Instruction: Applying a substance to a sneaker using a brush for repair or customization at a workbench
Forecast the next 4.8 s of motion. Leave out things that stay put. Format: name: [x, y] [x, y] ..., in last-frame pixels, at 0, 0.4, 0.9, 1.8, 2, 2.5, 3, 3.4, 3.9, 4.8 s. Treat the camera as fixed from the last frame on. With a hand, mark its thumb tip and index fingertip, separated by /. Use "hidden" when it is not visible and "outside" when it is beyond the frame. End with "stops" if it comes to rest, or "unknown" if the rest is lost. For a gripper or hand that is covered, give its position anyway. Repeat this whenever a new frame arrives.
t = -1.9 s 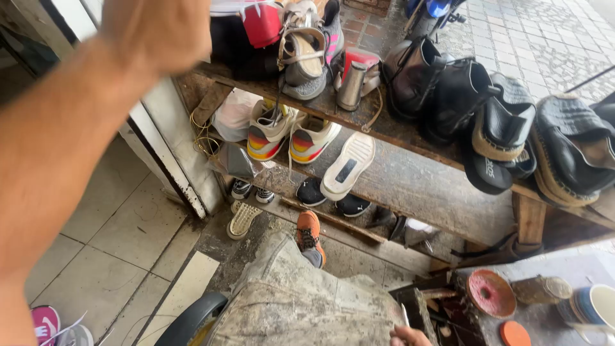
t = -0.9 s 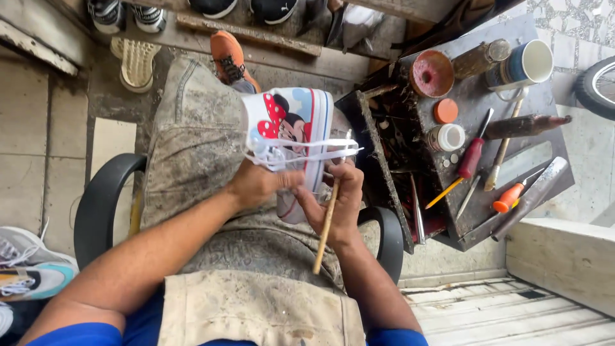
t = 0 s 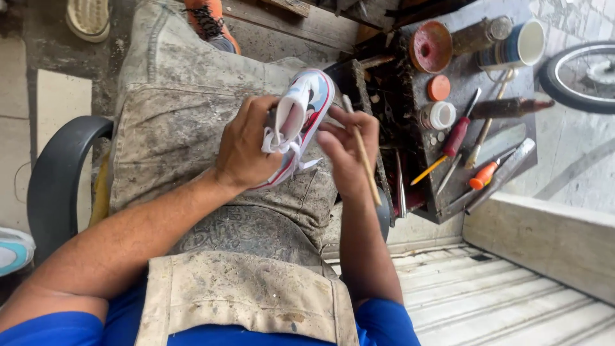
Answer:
white Minnie Mouse sneaker: [298, 125] [291, 145] [291, 145] [293, 141] [297, 139] [274, 127] [272, 130] [294, 139] [290, 139] [299, 124]
thin wooden brush with white tip: [362, 152] [347, 169] [355, 165] [360, 166] [366, 163] [381, 182] [364, 182] [380, 179] [425, 189] [404, 188]
left hand: [279, 135]/[277, 103] [284, 145]/[278, 115] [140, 104]/[126, 47] [288, 141]/[292, 85] [290, 137]/[300, 83] [284, 132]/[292, 117] [282, 115]/[302, 124] [293, 133]/[290, 94] [292, 130]/[290, 90] [295, 122]/[299, 84]
right hand: [322, 132]/[349, 119] [305, 141]/[331, 127] [312, 142]/[334, 130] [315, 146]/[335, 136] [322, 145]/[341, 135] [352, 158]/[370, 152] [344, 158]/[352, 152] [358, 156]/[358, 148] [392, 170]/[399, 171] [370, 172]/[376, 176]

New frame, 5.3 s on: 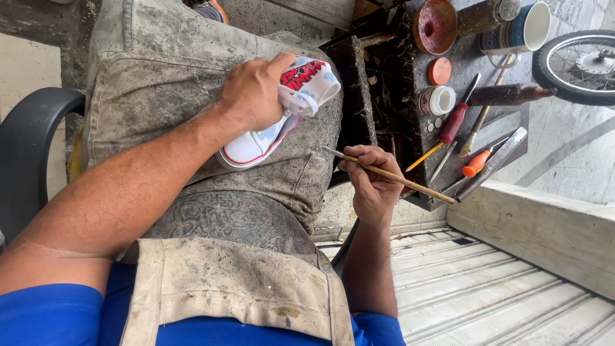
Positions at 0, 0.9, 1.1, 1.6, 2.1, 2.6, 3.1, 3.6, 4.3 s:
white Minnie Mouse sneaker: [286, 108] [311, 116] [326, 124] [317, 127] [253, 143] [247, 138] [248, 133] [242, 135] [285, 138]
thin wooden brush with white tip: [389, 175] [333, 198] [300, 200] [306, 202] [501, 157] [493, 156] stops
orange jar lid: [439, 71] [439, 71] [439, 71] [439, 71] [439, 71] [439, 71] [439, 65] [450, 98] [406, 109]
small white paint jar: [438, 100] [438, 100] [438, 100] [438, 100] [438, 100] [438, 100] [438, 100] [438, 100] [397, 111]
left hand: [282, 95]/[293, 61] [309, 116]/[324, 76] [321, 116]/[343, 91] [309, 121]/[332, 84] [240, 149]/[275, 115] [229, 155]/[251, 115] [225, 142]/[244, 97] [217, 135]/[228, 89] [274, 160]/[288, 90]
right hand: [351, 163]/[361, 162] [326, 179]/[320, 186] [319, 183]/[315, 185] [320, 186]/[318, 187] [446, 189]/[459, 172] [455, 154]/[470, 153] [451, 67]/[459, 69] [452, 102]/[464, 89] [399, 111]/[429, 89]

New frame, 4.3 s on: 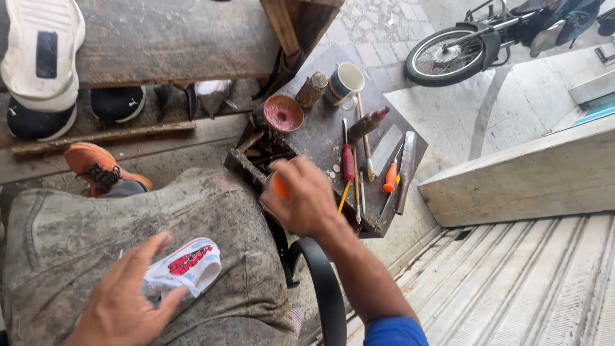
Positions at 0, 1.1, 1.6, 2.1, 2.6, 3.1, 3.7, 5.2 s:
white Minnie Mouse sneaker: [181, 270] [137, 283] [137, 283] [153, 288] [165, 277] [160, 284] [149, 288] [159, 288]
orange jar lid: [281, 185] [208, 301] [236, 282] [318, 143] [334, 127] stops
small white paint jar: [274, 191] [190, 299] [215, 283] [315, 150] [331, 132] stops
brown bowl with pink residue: [283, 113] [283, 113] [283, 113] [283, 113] [283, 112] [309, 141] stops
dark brown nozzle bottle: [367, 125] [367, 125] [367, 125] [367, 125] [367, 125] [367, 125] [365, 124] [256, 328]
left hand: [184, 292]/[165, 233] [216, 313]/[234, 265] [241, 306]/[242, 275] [226, 271]/[206, 214] [149, 304]/[135, 262] [142, 296]/[129, 268] [122, 320]/[102, 288] outside/[240, 323]
right hand: [266, 195]/[275, 170] [212, 329]/[182, 285] [235, 311]/[224, 254] [307, 144]/[323, 139] [283, 136]/[292, 116] [319, 160]/[328, 138] [382, 107]/[381, 104] [267, 320]/[260, 325]

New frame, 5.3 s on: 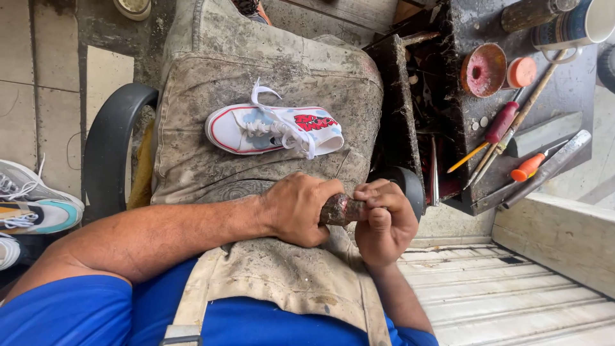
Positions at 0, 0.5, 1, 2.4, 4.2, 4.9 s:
dark brown nozzle bottle: [341, 210] [337, 200] [335, 198] [373, 191] outside outside
left hand: [323, 225]/[338, 198] [322, 216]/[331, 196] [320, 213]/[334, 194] [358, 200]/[380, 167] [260, 133]/[252, 96] [269, 90]/[262, 47]
right hand: [380, 212]/[368, 206] [355, 205]/[370, 199] [358, 204]/[367, 200] [349, 202]/[415, 186] outside outside

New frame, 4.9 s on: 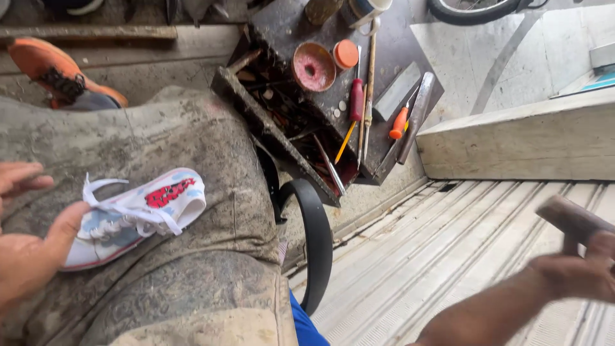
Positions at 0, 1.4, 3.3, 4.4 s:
dark brown nozzle bottle: [577, 223] [525, 188] [367, 77] [369, 72]
left hand: [82, 205]/[41, 171] [74, 211]/[37, 179] [53, 247]/[49, 237] [44, 261]/[49, 252]
right hand: [606, 229]/outside [531, 185]/[572, 215] [348, 89]/[325, 61] [321, 80]/[322, 76]

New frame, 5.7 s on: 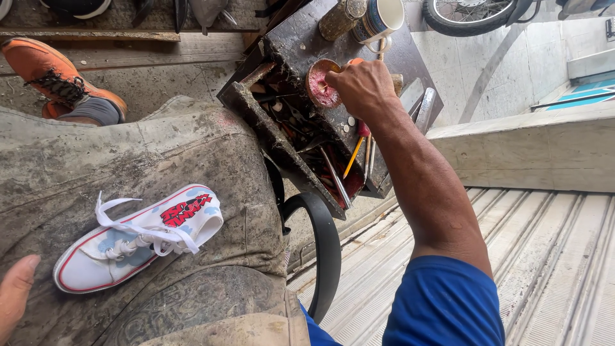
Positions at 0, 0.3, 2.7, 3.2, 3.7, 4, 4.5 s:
white Minnie Mouse sneaker: [139, 238] [139, 238] [139, 238] [160, 212] [158, 211] [198, 179] [202, 190]
dark brown nozzle bottle: [386, 84] [388, 83] [395, 75] stops
long wooden brush with wide bristles: [381, 53] [381, 53] [381, 53] [383, 94] [394, 160] [397, 184] [384, 221]
right hand: [340, 86]/[343, 83] [343, 85]/[345, 83] [396, 115]/[400, 110] [390, 135]/[395, 127] [397, 205]/[389, 194] [351, 245]/[362, 213] [302, 243]/[313, 237]

